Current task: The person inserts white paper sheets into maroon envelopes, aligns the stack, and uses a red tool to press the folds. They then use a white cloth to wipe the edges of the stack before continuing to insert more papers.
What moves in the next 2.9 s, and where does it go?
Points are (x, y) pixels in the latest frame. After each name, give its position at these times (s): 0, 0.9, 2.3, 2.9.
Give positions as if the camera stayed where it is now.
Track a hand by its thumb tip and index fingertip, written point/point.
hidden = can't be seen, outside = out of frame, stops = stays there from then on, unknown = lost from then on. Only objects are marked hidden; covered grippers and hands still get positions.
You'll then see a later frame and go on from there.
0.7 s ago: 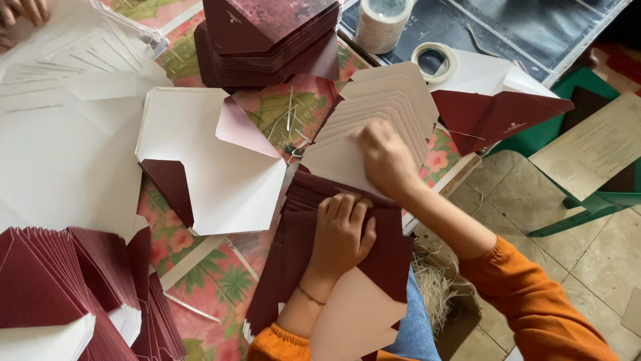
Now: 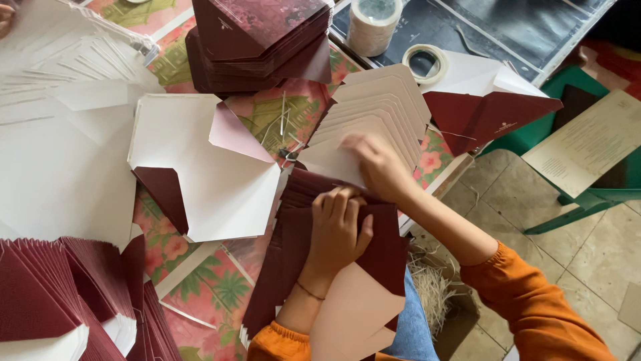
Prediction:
fanned stack of maroon envelopes with pale flaps: (340, 206) (345, 200) (349, 187) (349, 186)
left hand: (373, 224)/(365, 211) (378, 213)/(371, 199) (391, 198)/(380, 183) (396, 195)/(382, 179)
right hand: (364, 169)/(343, 151) (379, 141)/(367, 136) (385, 120)/(373, 115) (393, 126)/(373, 116)

